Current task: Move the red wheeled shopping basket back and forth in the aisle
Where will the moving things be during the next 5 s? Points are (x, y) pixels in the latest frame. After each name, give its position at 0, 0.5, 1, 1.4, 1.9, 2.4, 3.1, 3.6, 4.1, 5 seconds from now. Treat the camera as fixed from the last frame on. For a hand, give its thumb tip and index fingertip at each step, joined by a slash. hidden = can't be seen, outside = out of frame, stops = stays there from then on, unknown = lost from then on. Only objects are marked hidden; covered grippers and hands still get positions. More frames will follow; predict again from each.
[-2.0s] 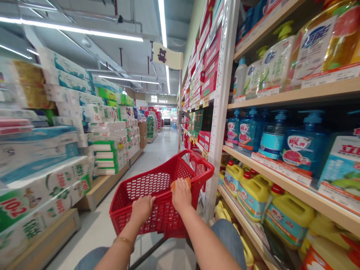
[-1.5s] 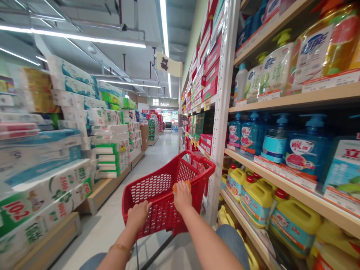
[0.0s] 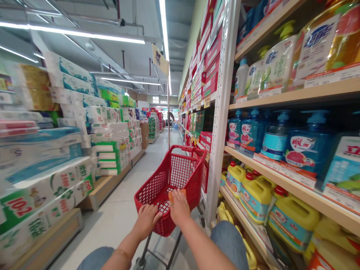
red wheeled shopping basket with flag: (172, 187) (172, 186) (168, 188) (163, 188) (164, 190) (163, 191) (159, 191) (152, 191) (151, 194) (153, 198)
small orange cloth: (177, 195) (178, 201) (180, 204) (178, 203) (189, 200) (192, 199) (186, 202) (187, 201) (188, 198) (193, 195)
left hand: (162, 212)/(159, 215) (159, 210)/(156, 213) (159, 208)/(158, 213) (162, 211)/(159, 215) (167, 213)/(163, 218) (170, 212)/(168, 214) (172, 205)/(170, 204) (168, 199)/(164, 198) (162, 196)/(158, 197) (157, 192)/(152, 194)
right hand: (170, 203)/(171, 193) (170, 211)/(171, 198) (173, 215)/(175, 200) (173, 213)/(174, 199) (187, 207)/(187, 195) (188, 206)/(189, 196) (182, 208)/(183, 198) (182, 207)/(184, 196) (186, 204)/(188, 194) (191, 197)/(192, 189)

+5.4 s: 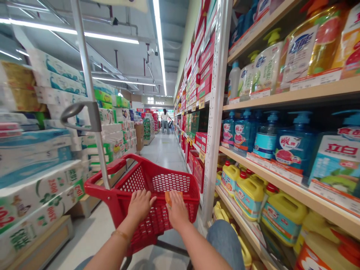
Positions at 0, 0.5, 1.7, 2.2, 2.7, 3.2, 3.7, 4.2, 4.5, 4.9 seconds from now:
red wheeled shopping basket with flag: (148, 200) (150, 203) (158, 202) (161, 201) (159, 199) (160, 195) (162, 193) (162, 188) stops
small orange cloth: (172, 197) (164, 196) (163, 192) (170, 191) (177, 187) (169, 186) (171, 186) (167, 183) (169, 182) (174, 184)
left hand: (154, 196)/(150, 198) (154, 195)/(150, 198) (154, 194)/(153, 196) (132, 190)/(126, 196) (132, 193)/(124, 202) (136, 190)/(134, 200) (145, 185)/(148, 191) (160, 185)/(162, 185) (161, 187)/(164, 181) (152, 175)/(154, 172)
right hand: (169, 204)/(170, 191) (162, 202)/(164, 190) (162, 199)/(162, 187) (167, 194)/(168, 185) (174, 190)/(174, 183) (166, 191)/(167, 181) (166, 191)/(170, 180) (166, 188)/(166, 177) (167, 187)/(169, 175) (171, 190)/(172, 178)

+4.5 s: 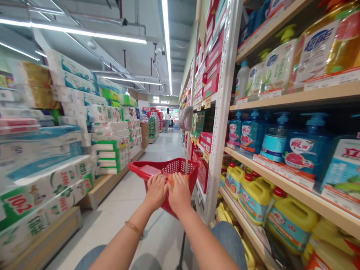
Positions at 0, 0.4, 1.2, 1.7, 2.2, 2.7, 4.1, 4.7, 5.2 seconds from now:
red wheeled shopping basket with flag: (168, 184) (167, 186) (166, 187) (169, 186) (169, 185) (169, 185) (173, 185) stops
small orange cloth: (174, 180) (179, 183) (184, 180) (188, 174) (188, 172) (174, 174) (174, 172) (175, 174) (173, 176)
left hand: (167, 184)/(169, 179) (157, 172)/(159, 169) (153, 175)/(151, 180) (160, 174)/(154, 181) (159, 174)/(155, 180) (158, 174)/(154, 180) (159, 176)/(155, 181) (163, 179)/(161, 185) (164, 179)/(167, 183)
right hand: (172, 185)/(174, 173) (176, 188)/(177, 177) (176, 184)/(179, 172) (183, 176)/(185, 168) (182, 172)/(184, 166) (169, 178)/(171, 168) (169, 174)/(172, 167) (171, 175)/(172, 167) (169, 179)/(169, 173)

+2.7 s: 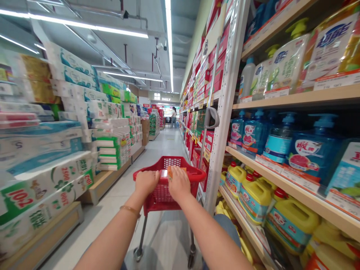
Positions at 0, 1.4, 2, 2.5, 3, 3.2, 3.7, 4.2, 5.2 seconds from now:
red wheeled shopping basket with flag: (169, 184) (173, 184) (176, 185) (174, 185) (172, 185) (171, 184) (166, 185) (162, 188) (167, 189)
small orange cloth: (175, 173) (175, 171) (175, 172) (173, 175) (177, 176) (184, 175) (184, 175) (190, 173) (181, 180)
left hand: (158, 172)/(154, 178) (159, 174)/(155, 179) (163, 177)/(161, 183) (164, 177)/(167, 182) (170, 179)/(173, 179) (171, 180)/(171, 175) (172, 181)/(171, 176) (169, 183)/(167, 178) (159, 190)/(156, 195)
right hand: (170, 176)/(172, 166) (169, 173)/(173, 165) (172, 174)/(173, 166) (169, 178)/(169, 171) (173, 181)/(174, 171) (180, 178)/(182, 168) (180, 179)/(182, 169) (187, 180)/(188, 168) (177, 185)/(177, 177)

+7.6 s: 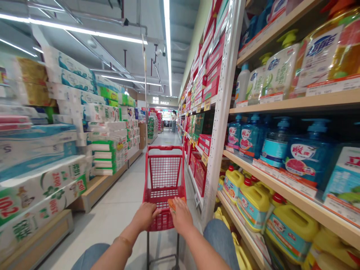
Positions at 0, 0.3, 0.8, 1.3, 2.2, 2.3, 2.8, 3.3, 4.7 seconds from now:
red wheeled shopping basket with flag: (165, 189) (164, 187) (162, 188) (159, 190) (147, 191) (145, 192) (142, 196) (147, 200) (158, 200)
small orange cloth: (175, 202) (173, 203) (174, 203) (177, 204) (180, 202) (180, 202) (175, 198) (179, 197) (175, 190)
left hand: (162, 209)/(158, 214) (164, 209)/(161, 214) (164, 210)/(161, 215) (172, 212)/(169, 213) (172, 203)/(170, 204) (171, 202)/(169, 204) (162, 200)/(159, 201) (158, 195)/(153, 198) (150, 188)/(144, 176)
right hand: (173, 209)/(173, 199) (170, 210)/(171, 199) (170, 209)/(171, 198) (174, 210)/(175, 199) (176, 207)/(179, 197) (177, 207)/(179, 197) (172, 207)/(174, 194) (175, 202)/(177, 191) (173, 192)/(174, 184)

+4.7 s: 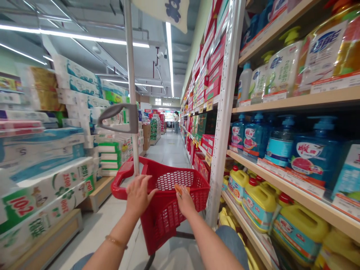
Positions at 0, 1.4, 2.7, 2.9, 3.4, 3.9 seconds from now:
red wheeled shopping basket with flag: (163, 200) (168, 193) (166, 191) (167, 191) (171, 191) (172, 193)
small orange cloth: (180, 190) (179, 183) (180, 189) (180, 186) (187, 181) (184, 178)
left hand: (155, 188)/(150, 176) (161, 198)/(155, 191) (161, 191)/(156, 175) (164, 189)/(157, 175) (166, 190)/(160, 184) (164, 189)/(158, 188)
right hand: (178, 192)/(179, 184) (178, 186)/(178, 179) (176, 194)/(177, 181) (175, 191)/(177, 178) (181, 185)/(183, 174) (178, 179)/(180, 171)

